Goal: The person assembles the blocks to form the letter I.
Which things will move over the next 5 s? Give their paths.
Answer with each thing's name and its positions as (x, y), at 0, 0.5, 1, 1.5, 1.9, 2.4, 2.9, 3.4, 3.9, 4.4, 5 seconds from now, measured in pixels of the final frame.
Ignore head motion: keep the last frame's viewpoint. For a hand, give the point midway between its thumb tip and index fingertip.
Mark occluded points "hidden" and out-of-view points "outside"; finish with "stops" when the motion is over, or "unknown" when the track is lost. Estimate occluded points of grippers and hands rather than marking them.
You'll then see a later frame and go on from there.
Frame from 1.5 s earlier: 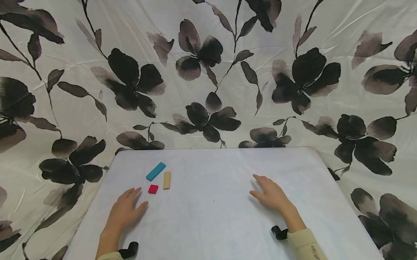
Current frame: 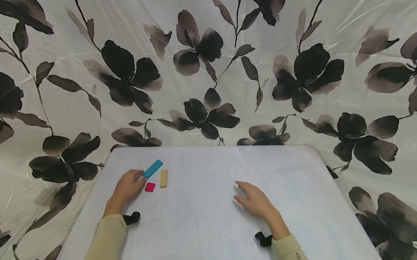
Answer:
blue rectangular block: (153, 169) (154, 169) (155, 169) (157, 167) (157, 166) (157, 166) (157, 166) (156, 165) (152, 163) (154, 165) (161, 172)
left hand: (140, 175) (142, 176) (146, 171) (149, 167) (152, 166) (154, 165) (154, 166) (152, 165) (149, 162) (151, 164) (158, 172)
right hand: (229, 189) (225, 191) (227, 192) (226, 193) (225, 193) (219, 192) (211, 193) (209, 194) (209, 192) (210, 192) (216, 191)

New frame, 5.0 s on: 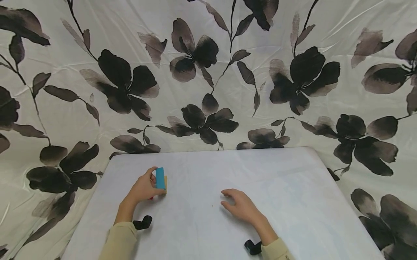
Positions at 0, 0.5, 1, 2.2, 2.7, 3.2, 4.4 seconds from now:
blue rectangular block: (160, 178) (170, 185) (185, 193) (210, 196) (213, 193) (217, 192) (221, 191)
left hand: (157, 178) (166, 185) (181, 192) (205, 194) (209, 192) (213, 191) (216, 190)
right hand: (215, 196) (223, 194) (225, 191) (230, 174) (228, 175) (226, 176) (223, 177)

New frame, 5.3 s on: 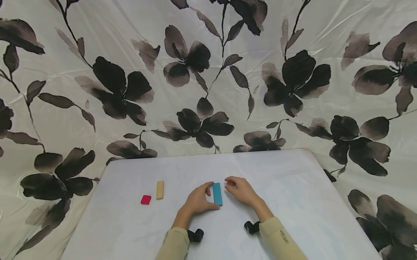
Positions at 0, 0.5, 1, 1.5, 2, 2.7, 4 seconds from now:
left hand: (211, 192) (211, 192) (212, 192) (211, 192) (211, 192) (203, 191) (159, 187)
right hand: (218, 182) (216, 186) (214, 189) stops

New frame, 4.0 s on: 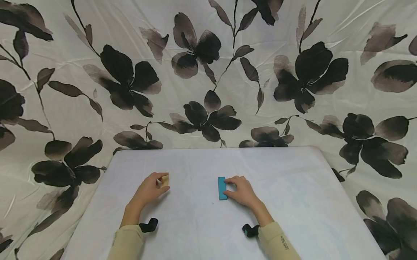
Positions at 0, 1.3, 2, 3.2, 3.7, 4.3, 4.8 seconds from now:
natural wood rectangular block: (165, 181) (165, 181) (165, 181) (173, 181) (178, 184) (185, 192) (191, 198)
left hand: (164, 180) (160, 179) (161, 179) (169, 180) (175, 183) (182, 191) (188, 197)

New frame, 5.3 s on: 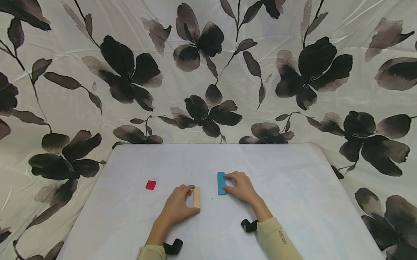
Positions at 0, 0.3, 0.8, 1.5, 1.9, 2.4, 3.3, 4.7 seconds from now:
natural wood rectangular block: (196, 198) (200, 201) (207, 205) (215, 207) (217, 208) (220, 208) (222, 206) (222, 204)
left hand: (193, 197) (196, 200) (202, 204) (210, 206) (213, 206) (215, 205) (217, 203) (217, 202)

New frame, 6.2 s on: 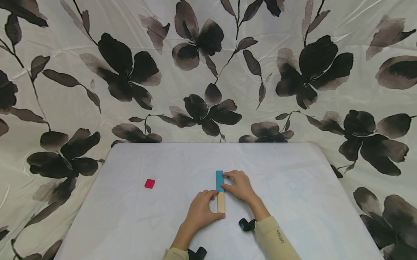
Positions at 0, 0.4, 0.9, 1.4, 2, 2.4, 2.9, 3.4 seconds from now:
left hand: (217, 202) (217, 202) (216, 202) (216, 202) (216, 202) (212, 200) (187, 193) (164, 189)
right hand: (216, 179) (216, 180) (215, 185) stops

